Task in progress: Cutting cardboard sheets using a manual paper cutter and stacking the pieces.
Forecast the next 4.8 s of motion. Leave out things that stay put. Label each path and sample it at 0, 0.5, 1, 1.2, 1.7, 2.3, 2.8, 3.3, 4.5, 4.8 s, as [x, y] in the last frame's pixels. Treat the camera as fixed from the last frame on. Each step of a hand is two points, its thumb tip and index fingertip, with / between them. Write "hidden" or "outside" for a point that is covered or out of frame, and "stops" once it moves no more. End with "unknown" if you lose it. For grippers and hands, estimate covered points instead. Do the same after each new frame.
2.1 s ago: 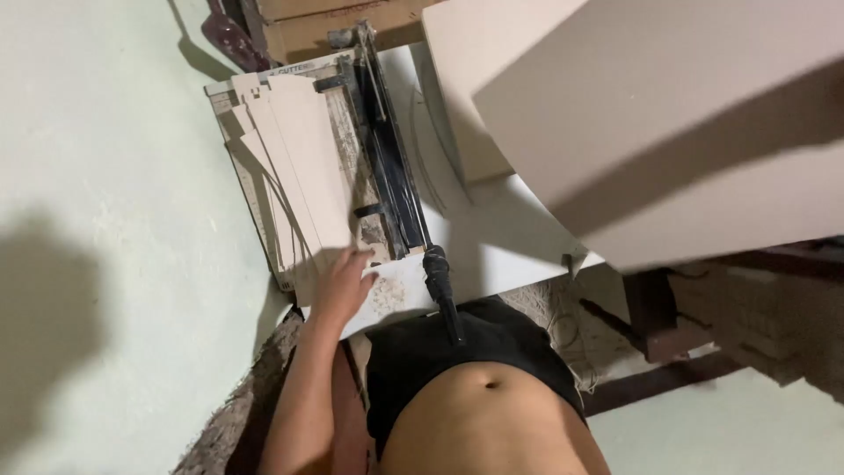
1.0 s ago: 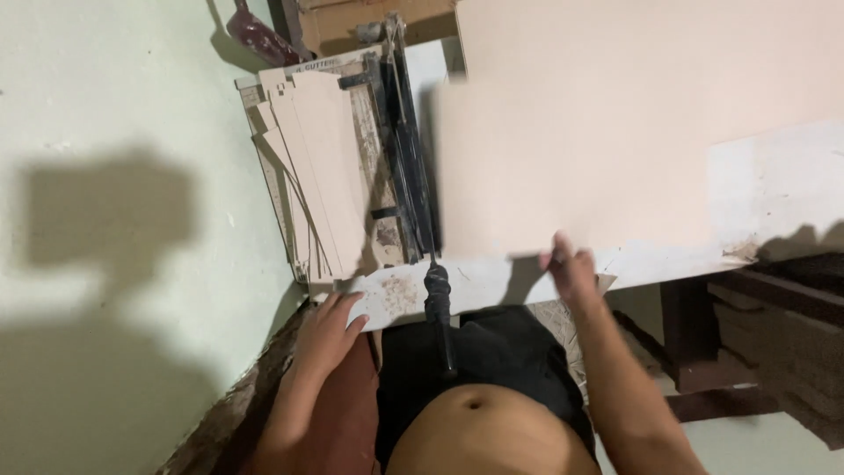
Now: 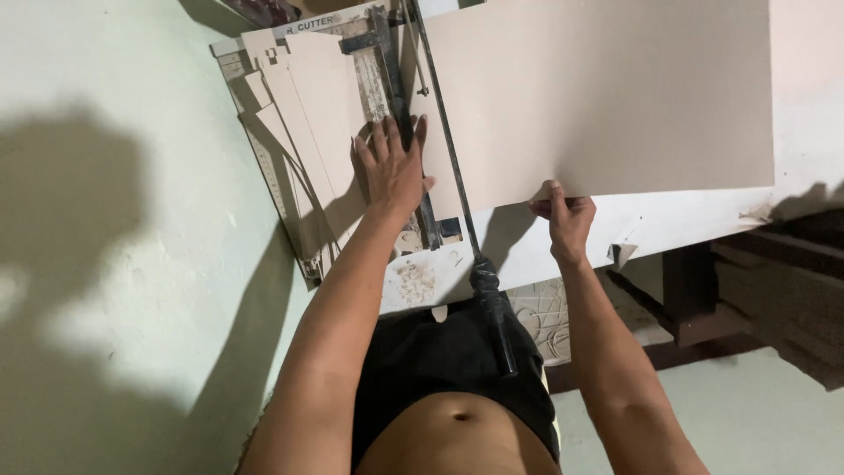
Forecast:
paper cutter blade arm with black handle: [464, 205] [464, 205] [455, 189] [453, 181] [462, 201] [462, 201] [451, 166] [459, 202] stops
beige cardboard sheet: [593, 99] [588, 97] [554, 98] [563, 97] [569, 104] [567, 104] [555, 97] [561, 104] [536, 101] [536, 101]
narrow cardboard strip: hidden hidden hidden [420, 104] [368, 139] [342, 129] [342, 129] hidden hidden hidden
narrow cardboard strip: hidden hidden hidden hidden hidden hidden [426, 112] [379, 143] [353, 134] [353, 134]
narrow cardboard strip: hidden hidden hidden hidden hidden hidden hidden hidden [425, 113] [419, 129]
left hand: [435, 180]/[422, 118] [435, 195]/[421, 118] [432, 192]/[419, 118] [435, 192]/[421, 119] [389, 242]/[389, 245] [439, 202]/[424, 131] [436, 201]/[421, 131] [412, 240]/[409, 244] [442, 195]/[455, 155] [440, 213]/[433, 224]
right hand: [552, 185]/[550, 184] [550, 181]/[548, 183] [456, 290]/[479, 246] [460, 277]/[474, 244] [543, 183]/[548, 191] [508, 204]/[504, 213] [467, 283]/[476, 242] [538, 186]/[540, 200] [473, 311]/[504, 256] [538, 207]/[533, 208]

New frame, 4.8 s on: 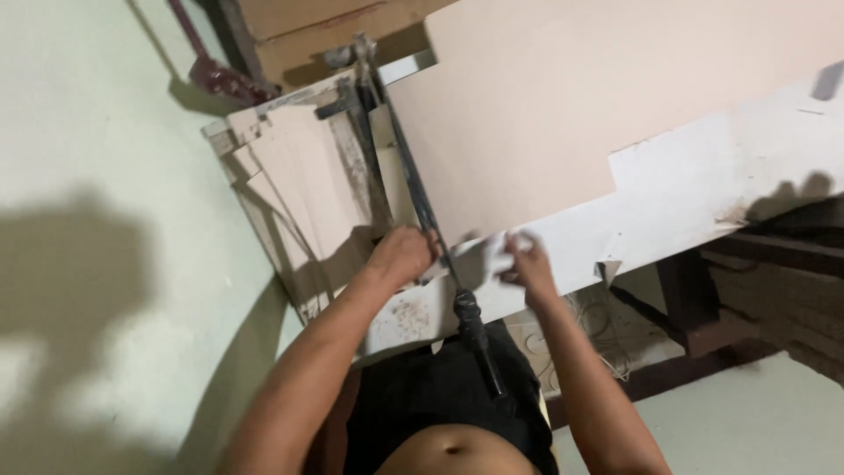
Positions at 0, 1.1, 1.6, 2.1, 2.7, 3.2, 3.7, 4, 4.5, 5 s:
paper cutter blade arm with black handle: [439, 244] [433, 217] [431, 215] [439, 241] [439, 241] [429, 217] [440, 240] [440, 240] [440, 240] [432, 236]
beige cardboard sheet: [498, 142] [477, 146] [490, 147] [489, 144] [474, 152] [483, 154] [483, 154] [469, 162] [458, 149] [460, 149]
narrow cardboard strip: [394, 178] [329, 195] [329, 195] hidden hidden hidden hidden hidden hidden hidden
narrow cardboard strip: hidden hidden [402, 170] [360, 193] [326, 200] [326, 200] hidden hidden hidden hidden
narrow cardboard strip: hidden hidden hidden hidden hidden [398, 169] [403, 184] [339, 200] [327, 190] [327, 190]
left hand: [424, 252]/[419, 263] [420, 242]/[398, 183] [420, 244]/[398, 185] [398, 276]/[397, 277] [418, 241]/[396, 176] [417, 240]/[395, 177] [426, 254]/[429, 256] [374, 256]/[380, 245] [415, 234]/[393, 175] [413, 243]/[388, 179]
right hand: [511, 238]/[509, 238] [458, 316]/[465, 276] [461, 314]/[464, 274] [514, 217]/[518, 227] [484, 237]/[482, 250] [461, 308]/[466, 277] [501, 256]/[506, 255] [497, 234]/[499, 241] [472, 246]/[475, 247] [448, 347]/[464, 290]

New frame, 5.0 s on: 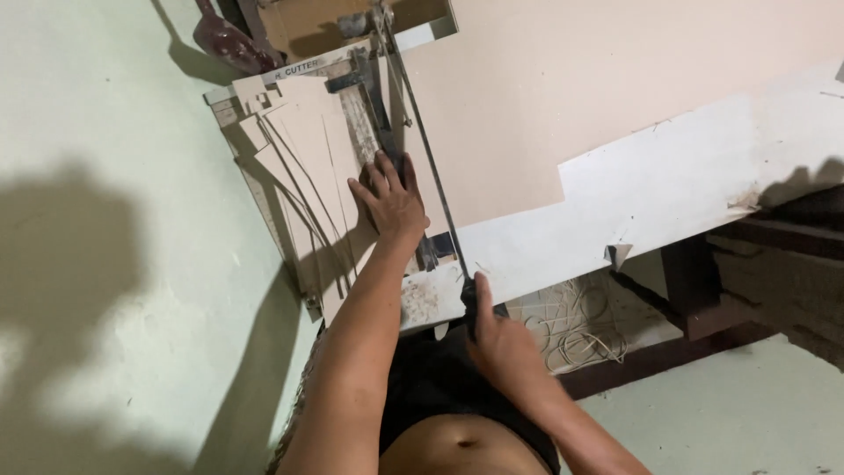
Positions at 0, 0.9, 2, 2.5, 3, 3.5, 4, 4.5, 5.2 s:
paper cutter blade arm with black handle: [448, 218] [458, 229] [458, 229] [458, 229] [458, 229] [458, 229] [442, 197] [453, 227] [453, 227]
beige cardboard sheet: [477, 128] [477, 127] [470, 143] [473, 139] [487, 162] [459, 149] [464, 137] [462, 150] [445, 151]
narrow cardboard strip: hidden [412, 157] [303, 187] stops
narrow cardboard strip: hidden hidden hidden [414, 150] [367, 191] [369, 175] [369, 175] [369, 175] hidden
narrow cardboard strip: hidden hidden hidden hidden hidden hidden [421, 147] [407, 177] [364, 163]
left hand: [425, 224]/[401, 158] [433, 220]/[430, 201] [429, 222]/[405, 153] [427, 227]/[417, 179] [385, 250]/[390, 242] [433, 223]/[406, 166] [428, 222]/[408, 160] [420, 253]/[415, 262] [437, 220]/[404, 178]
right hand: [462, 331]/[480, 273] [483, 337]/[498, 281] [463, 305]/[492, 248] [469, 334]/[493, 271] [546, 216]/[548, 188] [513, 205]/[517, 179] [468, 302]/[475, 260] [500, 223]/[516, 195] [490, 224]/[488, 190]

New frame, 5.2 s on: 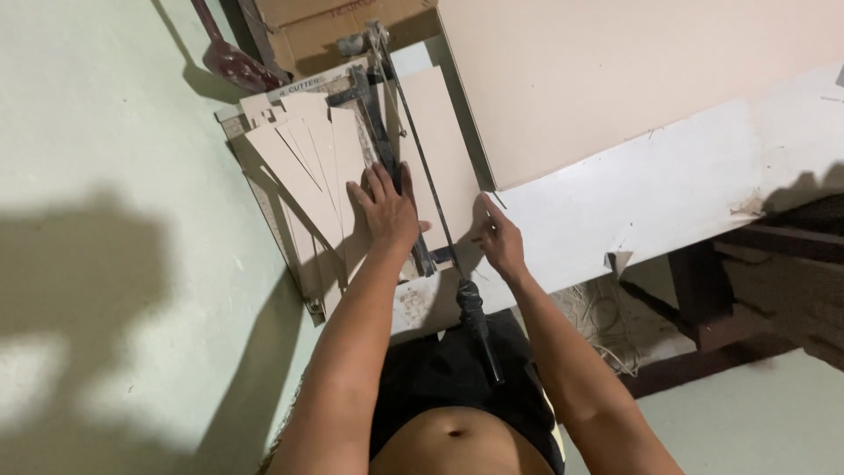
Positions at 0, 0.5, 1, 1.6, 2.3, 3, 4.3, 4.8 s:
beige cardboard sheet: [439, 158] [443, 157] [443, 157] [450, 169] [429, 158] [440, 154] [410, 162] [412, 172]
narrow cardboard strip: hidden [408, 159] [402, 171] [355, 185] [352, 168] [352, 168] hidden hidden
narrow cardboard strip: hidden hidden hidden hidden hidden [408, 158] [356, 167] [356, 167]
left hand: [431, 225]/[398, 185] [425, 228]/[403, 170] [415, 218]/[428, 213] [391, 252]/[405, 236] [423, 228]/[402, 173] [414, 250]/[440, 187] [429, 228]/[406, 176] [424, 233]/[403, 176]
right hand: [484, 229]/[482, 196] [458, 323]/[470, 274] [470, 277]/[471, 265] [483, 232]/[487, 220] [472, 232]/[468, 209] [455, 320]/[473, 276] [453, 221]/[443, 212] [455, 335]/[471, 277]

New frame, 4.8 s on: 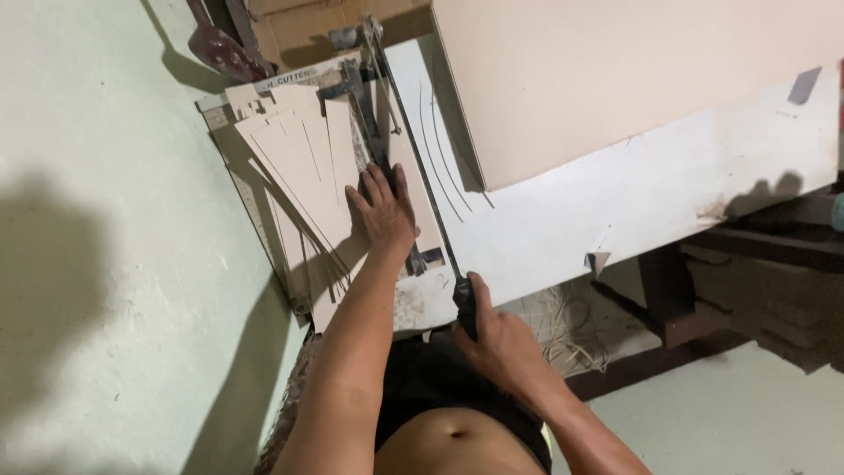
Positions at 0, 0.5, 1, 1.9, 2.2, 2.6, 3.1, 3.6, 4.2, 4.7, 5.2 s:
beige cardboard sheet: [404, 165] [402, 163] [404, 164] [258, 162] [309, 165] [327, 151] stops
long beige cardboard sheet: [640, 55] [640, 55] [640, 55] [640, 55] [640, 55] [640, 55] [671, 41] [671, 29] [729, 14] [668, 105] [630, 111]
left hand: [415, 227]/[394, 169] [415, 225]/[397, 162] [428, 244]/[429, 243] [223, 111]/[210, 107] [278, 142]/[227, 120] [406, 151]/[377, 113] [497, 149]/[459, 130] [497, 133]/[468, 132] [547, 104]/[553, 95] [366, 204]/[319, 160] [363, 219]/[311, 188]
right hand: [452, 329]/[467, 272] [449, 305]/[463, 265] [471, 344]/[483, 276] [600, 319]/[607, 292] [604, 313]/[610, 292] [580, 207]/[583, 198] [588, 131]/[583, 152] [587, 126]/[582, 147] [627, 132]/[618, 156] [574, 224]/[581, 236] [497, 226]/[502, 229]

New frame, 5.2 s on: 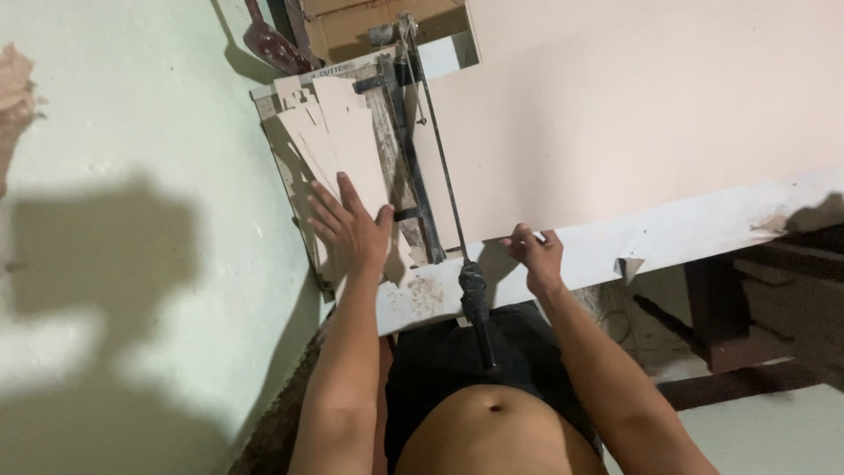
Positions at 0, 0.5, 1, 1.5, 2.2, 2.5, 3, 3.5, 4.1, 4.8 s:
paper cutter blade arm with black handle: [455, 218] [455, 218] [456, 210] [458, 217] [458, 217] [458, 217] [453, 199] [455, 217] stops
long beige cardboard sheet: [666, 112] [647, 123] [623, 112] [649, 109] [643, 125] [635, 112] [639, 114] [640, 112] [624, 112] [625, 114]
narrow cardboard strip: hidden hidden hidden [429, 150] [357, 174] [357, 174] [357, 174] hidden hidden hidden
narrow cardboard strip: hidden hidden hidden hidden hidden hidden [425, 139] [375, 177] [368, 157] [368, 157]
left hand: [388, 207]/[342, 173] [443, 210]/[421, 150] [436, 209]/[420, 152] [447, 201]/[447, 204] [446, 214]/[428, 161] [439, 218]/[425, 156] [440, 217]/[426, 160] [390, 243]/[395, 245] [444, 205]/[423, 151] [439, 213]/[421, 150]
right hand: [520, 224]/[526, 228] [517, 216]/[517, 218] [461, 310]/[477, 258] [485, 277]/[498, 255] [517, 219]/[511, 231] [500, 225]/[503, 238] [465, 298]/[480, 253] [549, 206]/[554, 217] [510, 207]/[500, 221] [515, 213]/[517, 217]

